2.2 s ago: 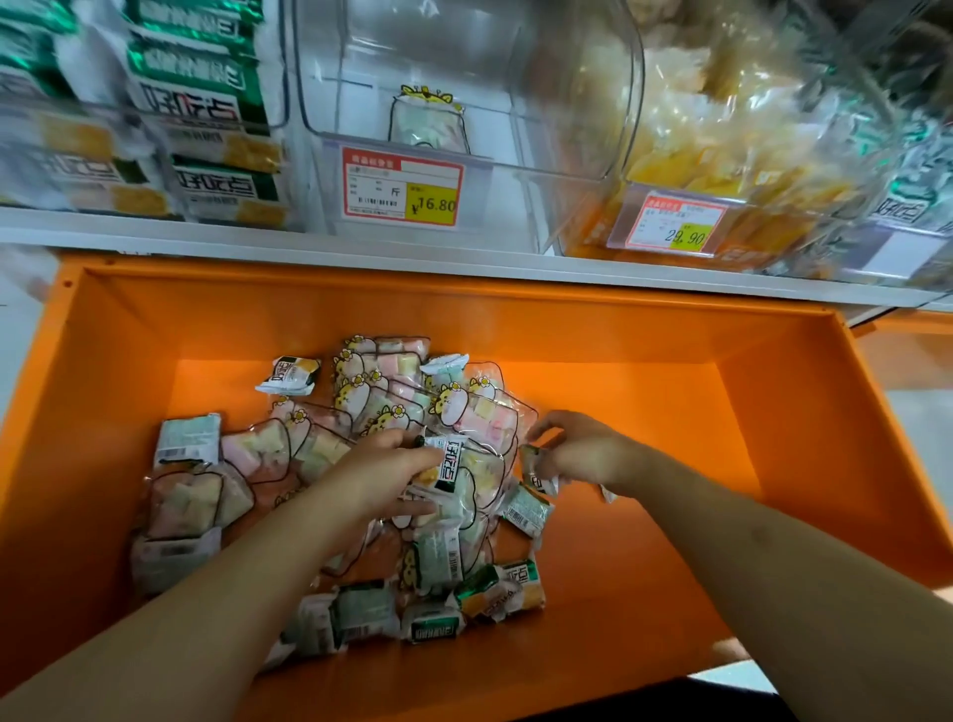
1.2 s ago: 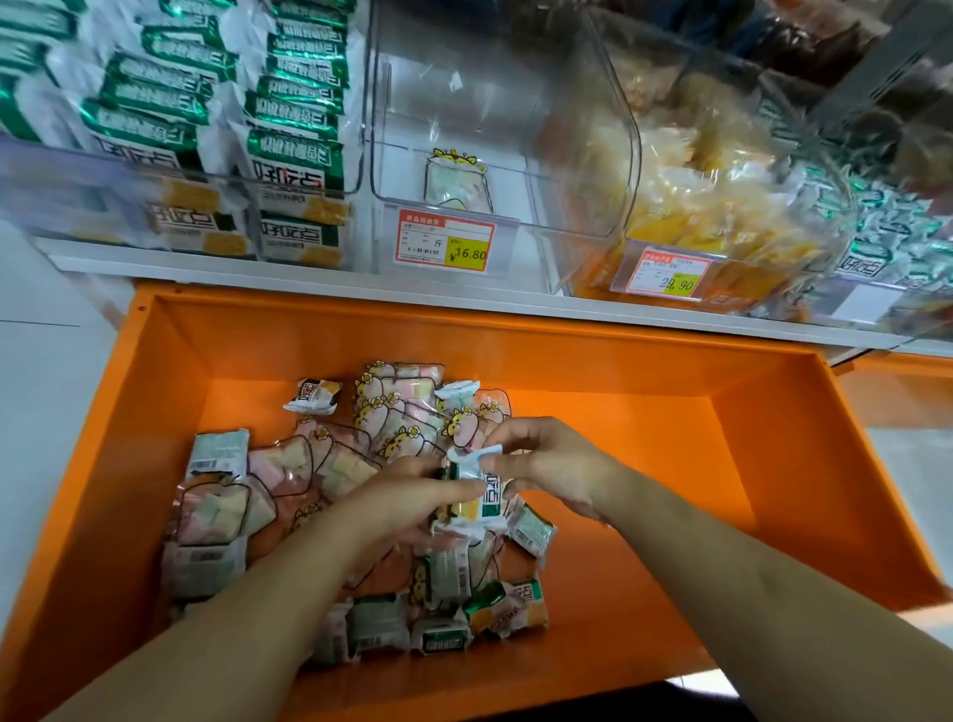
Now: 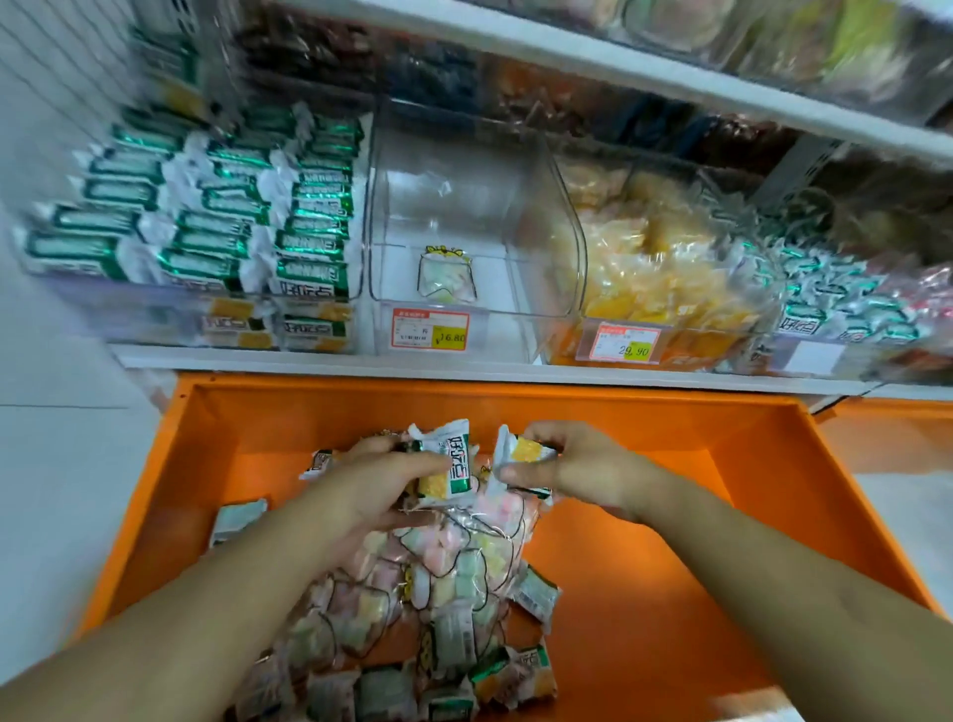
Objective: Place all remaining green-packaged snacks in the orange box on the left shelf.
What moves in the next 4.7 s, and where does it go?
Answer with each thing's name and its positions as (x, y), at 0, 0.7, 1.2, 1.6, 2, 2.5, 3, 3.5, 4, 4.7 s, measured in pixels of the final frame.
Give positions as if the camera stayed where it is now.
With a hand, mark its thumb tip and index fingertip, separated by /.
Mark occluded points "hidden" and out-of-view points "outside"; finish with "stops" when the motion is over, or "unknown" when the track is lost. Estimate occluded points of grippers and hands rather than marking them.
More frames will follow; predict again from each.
green and white biscuit packet: (444, 462) (242, 331) (226, 273) (221, 271) (227, 297) hidden hidden hidden hidden hidden
green and white biscuit packet: (524, 460) (273, 341) (310, 283) (310, 252) (285, 248) (249, 269) (214, 253) (125, 98) (102, 63) (123, 81)
left hand: (458, 466)/(443, 455) (277, 342)/(292, 340) (238, 258)/(257, 283) (224, 250)/(233, 260) (264, 291)/(257, 288) (245, 245)/(288, 301) (204, 212)/(243, 264) (38, 127)/(15, 68) (50, 158)/outside (69, 174)/(29, 123)
right hand: (494, 469)/(509, 446) (321, 375)/(309, 297) (319, 312)/(349, 299) (341, 264)/(354, 240) (313, 237)/(358, 270) (268, 252)/(315, 288) (187, 264)/(271, 280) (92, 109)/(197, 85) (104, 100)/(157, 46) (104, 98)/(170, 25)

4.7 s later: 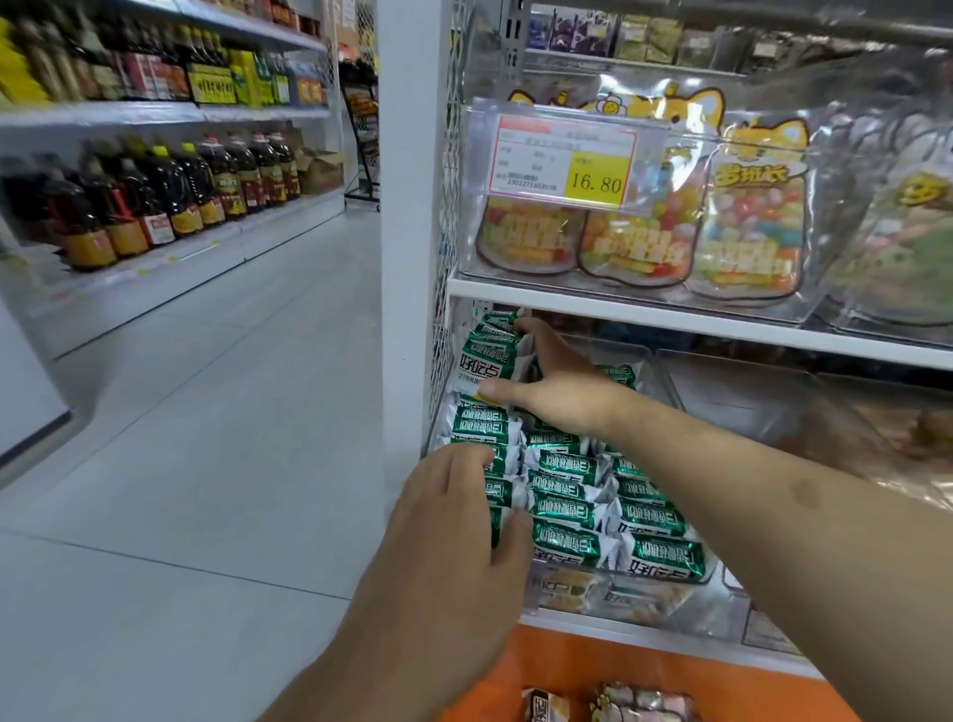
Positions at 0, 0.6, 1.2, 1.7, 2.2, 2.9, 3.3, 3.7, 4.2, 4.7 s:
green and white biscuit packet: (545, 706) (545, 706) (545, 706) (545, 706) outside outside outside outside outside outside
left hand: (533, 486)/(514, 445) (545, 500)/(527, 435) outside outside outside outside/(580, 697) outside outside/(853, 696) outside outside/(820, 719)
right hand: (484, 380)/(521, 318) (524, 406)/(564, 319) outside outside outside outside outside outside outside outside

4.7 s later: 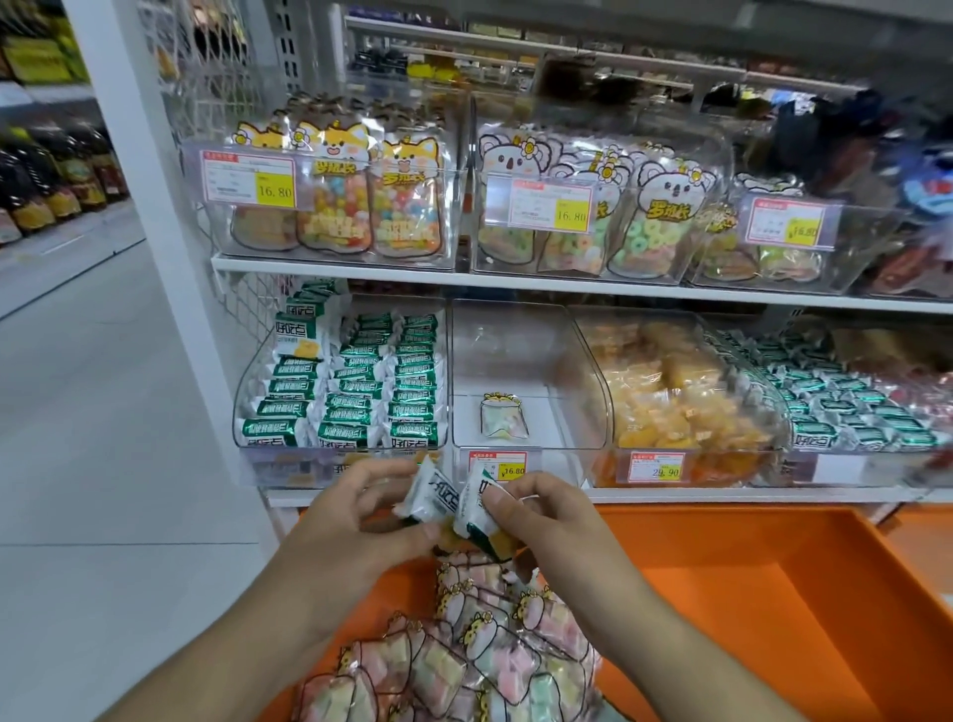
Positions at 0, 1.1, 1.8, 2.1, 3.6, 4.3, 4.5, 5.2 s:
green and white biscuit packet: (429, 496) (447, 576) (437, 650) hidden hidden hidden hidden hidden
green and white biscuit packet: (484, 514) (471, 594) (456, 663) (453, 626) (479, 635) hidden hidden hidden
green and white biscuit packet: outside outside outside (522, 626) (511, 653) (490, 603) (486, 598) (489, 576)
left hand: (443, 543)/(426, 480) (480, 619)/(455, 576) (464, 681)/(441, 662) (462, 644)/(444, 610) (517, 678)/(490, 629) (518, 649)/(501, 571) (514, 643)/(495, 571) (472, 529)/(483, 519)
right hand: (484, 490)/(495, 509) (555, 653)/(550, 649) outside (531, 639)/(523, 608) (599, 694)/(607, 706) (505, 607)/(507, 548) (494, 604)/(491, 543) (488, 570)/(471, 528)

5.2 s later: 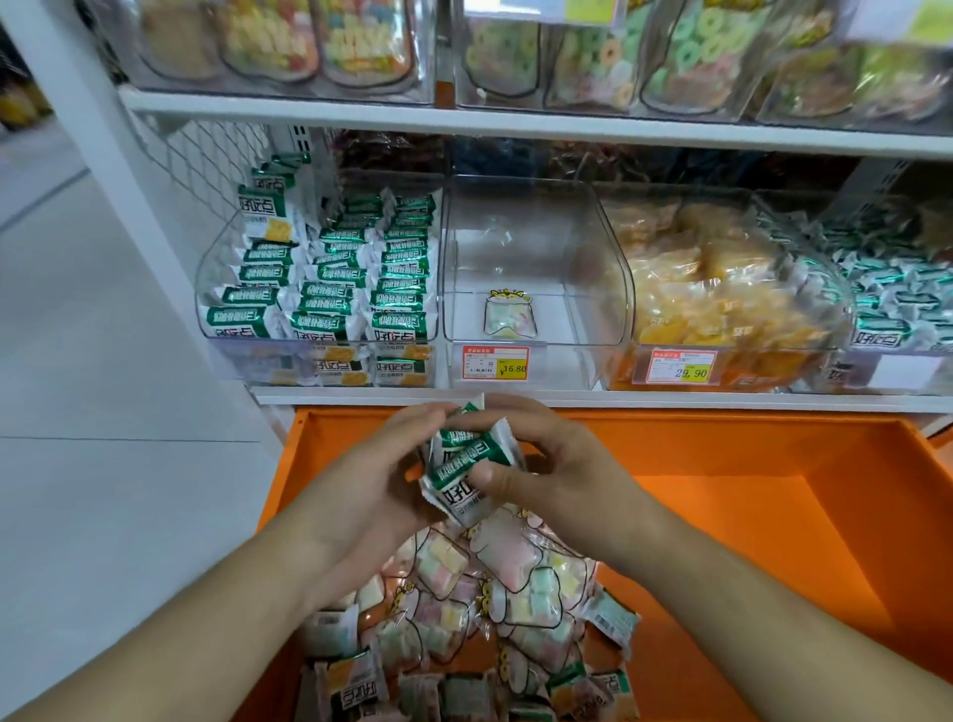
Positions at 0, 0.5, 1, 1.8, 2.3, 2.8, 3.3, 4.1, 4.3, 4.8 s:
green and white biscuit packet: (468, 475) (472, 445) (439, 415) (342, 198) (344, 192) (339, 195) stops
green and white biscuit packet: (609, 616) (609, 616) (609, 616) (609, 616) (609, 616) (609, 616) (609, 616) (609, 616) (598, 608) (610, 657)
left hand: (453, 425)/(470, 416) (431, 414)/(459, 396) (436, 410)/(439, 365) (304, 214)/(269, 165) (298, 227)/(273, 185) (295, 222)/(259, 164) (322, 241)/(297, 162) (524, 579)/(516, 530) (518, 568)/(514, 534) (509, 599)/(519, 579)
right hand: (470, 468)/(453, 424) (479, 434)/(477, 366) (438, 393)/(445, 315) (321, 211)/(373, 167) (329, 206)/(357, 161) (322, 211)/(348, 145) (345, 230)/(371, 167) (573, 600)/(582, 566) (592, 620)/(612, 584) (623, 638)/(635, 634)

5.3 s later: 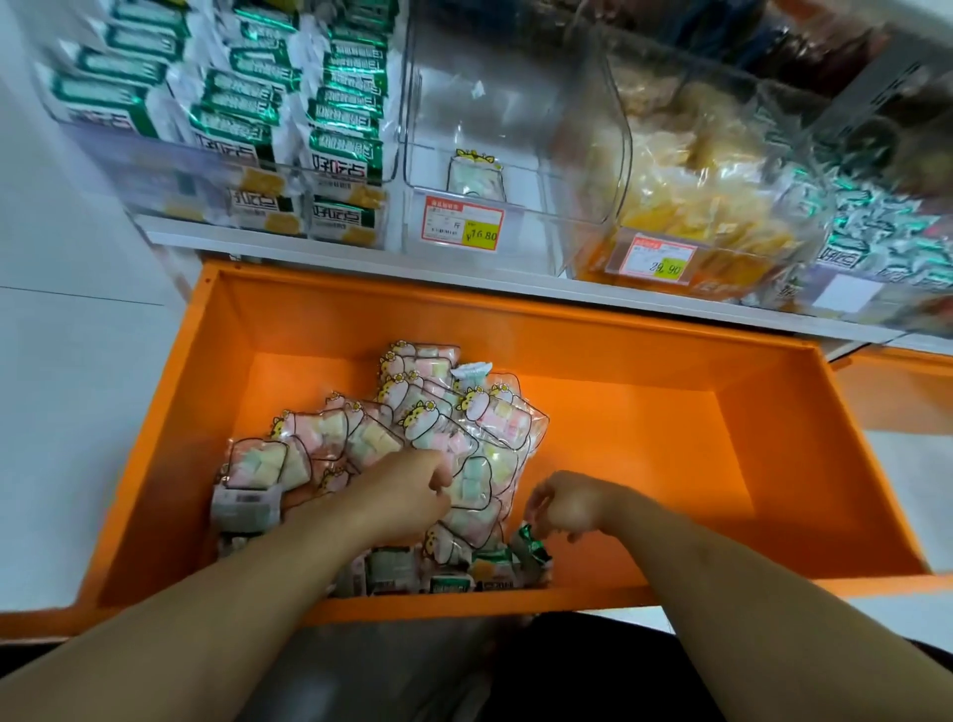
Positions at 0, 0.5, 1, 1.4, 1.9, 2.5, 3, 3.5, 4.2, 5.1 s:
green and white biscuit packet: (530, 546) (525, 513) (422, 500) (416, 488) (418, 446) (398, 285) (399, 257) (406, 181) hidden hidden
green and white biscuit packet: (493, 567) (493, 567) (493, 567) (493, 570) (479, 460) (474, 345) (450, 275) (419, 229) (267, 2) outside
left hand: (448, 492)/(451, 478) (447, 487)/(449, 477) (429, 485)/(418, 469) (423, 477)/(410, 464) (430, 413)/(413, 409) (402, 307)/(406, 289) (415, 229)/(432, 265) (443, 263)/(422, 218) outside (194, 19)/outside
right hand: (538, 533)/(531, 524) (529, 512)/(519, 497) (475, 532)/(461, 510) (500, 574)/(477, 546) (500, 459)/(485, 432) (505, 352)/(478, 284) (476, 297)/(489, 271) (475, 234)/(477, 214) (293, 96)/(313, 25) outside

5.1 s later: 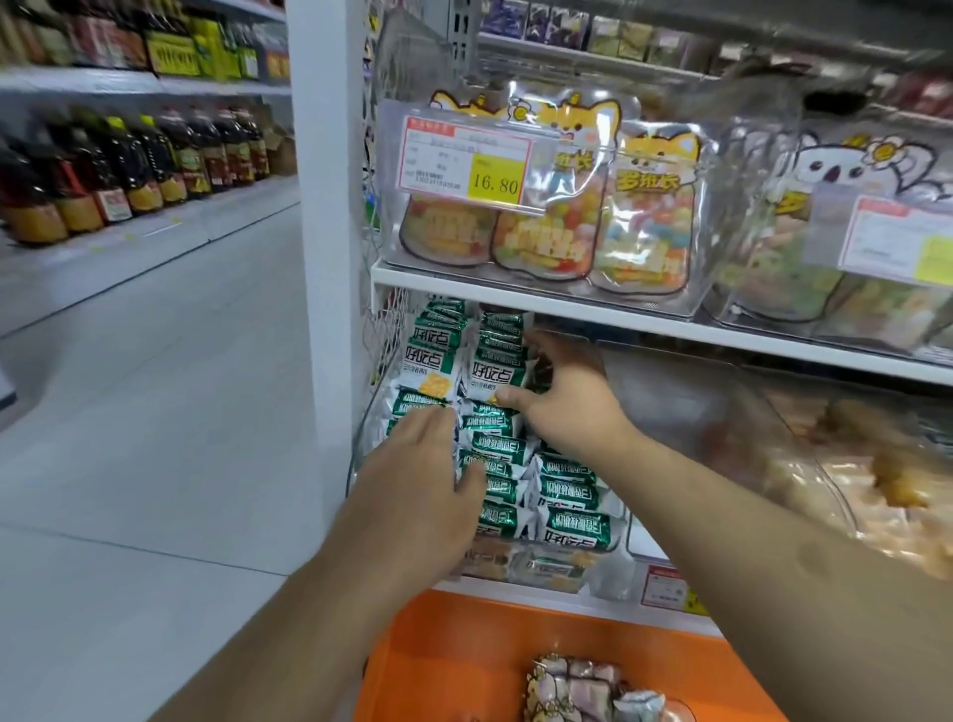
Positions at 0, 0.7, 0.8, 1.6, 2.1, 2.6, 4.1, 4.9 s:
green and white biscuit packet: outside outside outside outside outside outside outside (591, 720)
green and white biscuit packet: outside outside outside outside outside outside outside (659, 703)
left hand: (482, 446)/(455, 387) (626, 554)/(607, 492) (674, 620)/(650, 567) outside outside outside outside outside/(588, 648)
right hand: (499, 381)/(525, 322) (612, 482)/(620, 463) (660, 561)/(668, 548) outside outside outside outside outside/(683, 674)

